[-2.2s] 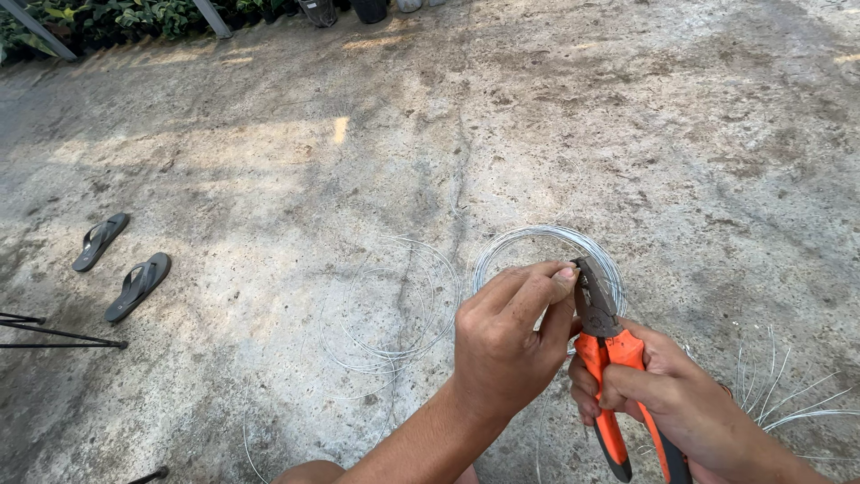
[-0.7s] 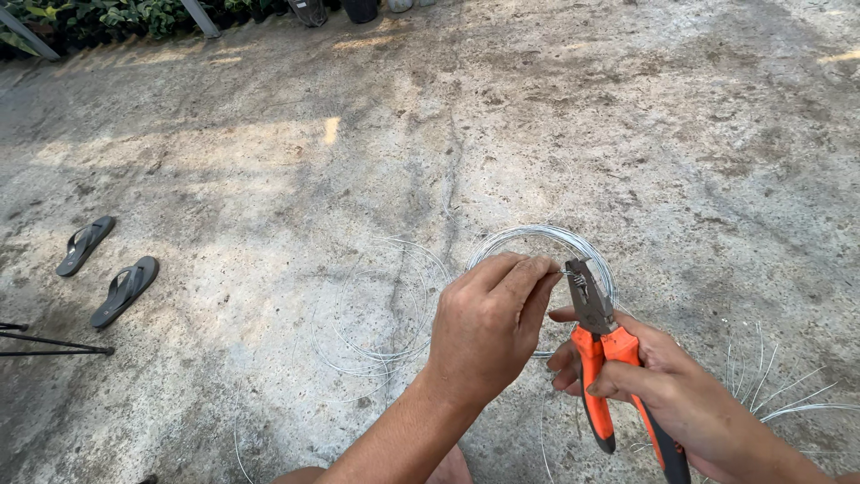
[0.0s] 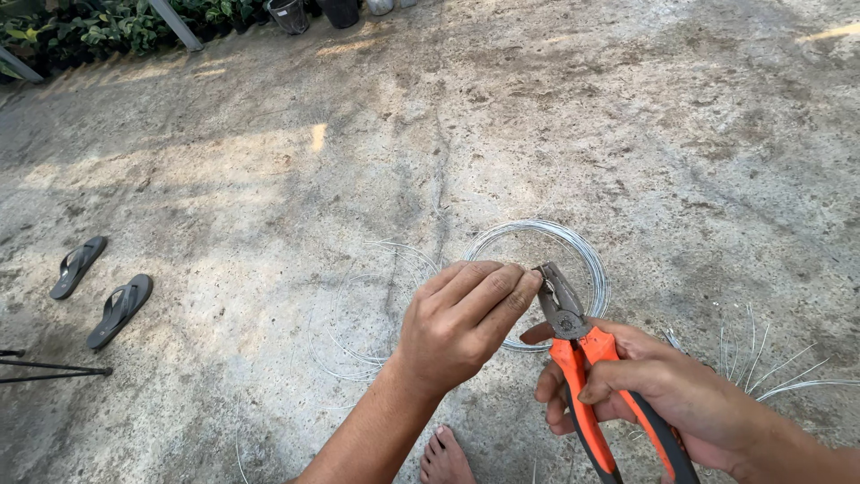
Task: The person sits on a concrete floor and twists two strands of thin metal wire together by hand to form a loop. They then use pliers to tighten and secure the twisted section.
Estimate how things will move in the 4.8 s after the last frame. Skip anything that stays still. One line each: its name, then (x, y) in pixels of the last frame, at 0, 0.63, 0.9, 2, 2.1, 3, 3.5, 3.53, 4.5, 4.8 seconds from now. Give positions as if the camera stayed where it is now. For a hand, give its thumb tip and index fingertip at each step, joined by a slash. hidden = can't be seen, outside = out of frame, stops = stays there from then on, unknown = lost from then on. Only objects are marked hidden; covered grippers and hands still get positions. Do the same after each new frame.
orange-handled pliers: (583, 352) (586, 353) (584, 353) (578, 349) (579, 348) (614, 331) (574, 348) (574, 349) (574, 340) (570, 338)
thin twisted wire strands: (542, 274) (542, 274) (540, 274) (543, 269) (544, 269) (581, 288) (552, 278) (552, 278) (540, 282) (538, 280)
left hand: (523, 291)/(533, 275) (526, 289)/(535, 275) (522, 286)/(532, 273) (523, 278)/(532, 264) (528, 277)/(532, 264) (547, 294)/(554, 277) (533, 285)/(534, 273) (532, 285)/(533, 274) (523, 291)/(534, 291) (526, 291)/(536, 292)
right hand: (588, 379)/(560, 356) (581, 392)/(559, 366) (573, 391)/(554, 360) (568, 381)/(549, 354) (561, 374)/(546, 346) (568, 312)/(579, 295) (532, 339)/(534, 342) (533, 339)/(535, 343) (528, 320)/(543, 332) (526, 325)/(537, 349)

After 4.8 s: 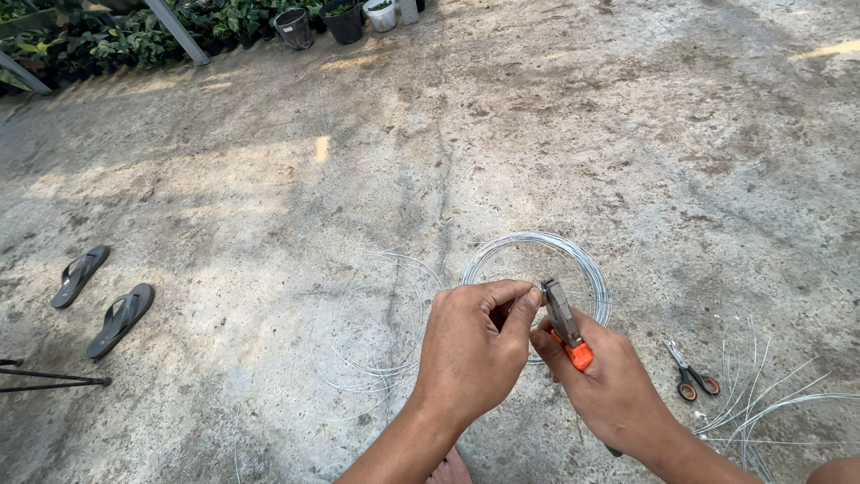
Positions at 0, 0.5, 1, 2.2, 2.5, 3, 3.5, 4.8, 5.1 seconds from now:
thin twisted wire strands: (544, 292) (549, 296) (553, 299) (574, 298) (569, 295) (566, 304) (553, 306) stops
left hand: (534, 302)/(543, 303) (536, 304)/(543, 300) (541, 310)/(543, 299) (545, 307)/(553, 302) (543, 309)/(552, 303) (542, 312)/(551, 307) (542, 311)/(555, 312) (545, 311)/(558, 321) (544, 311)/(550, 321)
right hand: (532, 336)/(543, 360) (544, 338)/(556, 360) (545, 336)/(555, 339) (551, 332)/(567, 328) (540, 346)/(547, 338) (555, 343)/(570, 326) (539, 355)/(534, 359) (544, 355)/(541, 361) (546, 348)/(553, 359)

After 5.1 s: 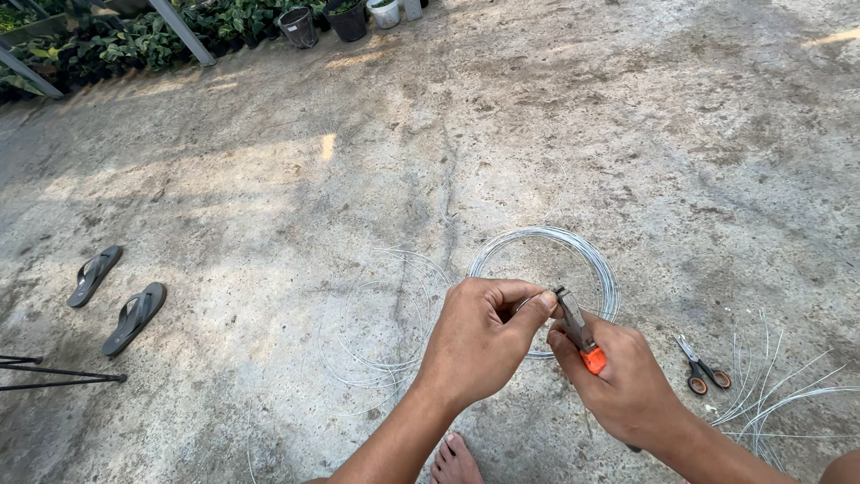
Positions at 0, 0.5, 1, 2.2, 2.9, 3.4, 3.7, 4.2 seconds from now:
orange-handled pliers: (591, 355) (599, 368) (590, 357) (593, 357) (589, 365) (578, 420) outside outside
thin twisted wire strands: (558, 296) (554, 303) (562, 295) (567, 291) (566, 298) (516, 314) (508, 311) (524, 310)
left hand: (547, 304)/(554, 314) (517, 312)/(537, 307) (550, 297)/(559, 326) (553, 295)/(566, 323) (552, 297)/(563, 326) (515, 301)/(508, 322) (504, 282)/(486, 309) (524, 269)/(504, 277)
right hand: (550, 342)/(557, 353) (562, 370)/(568, 388) (551, 345)/(551, 363) (551, 338)/(562, 361) (548, 343)/(543, 354) (558, 429)/(568, 433) outside/(597, 482) outside/(571, 473)

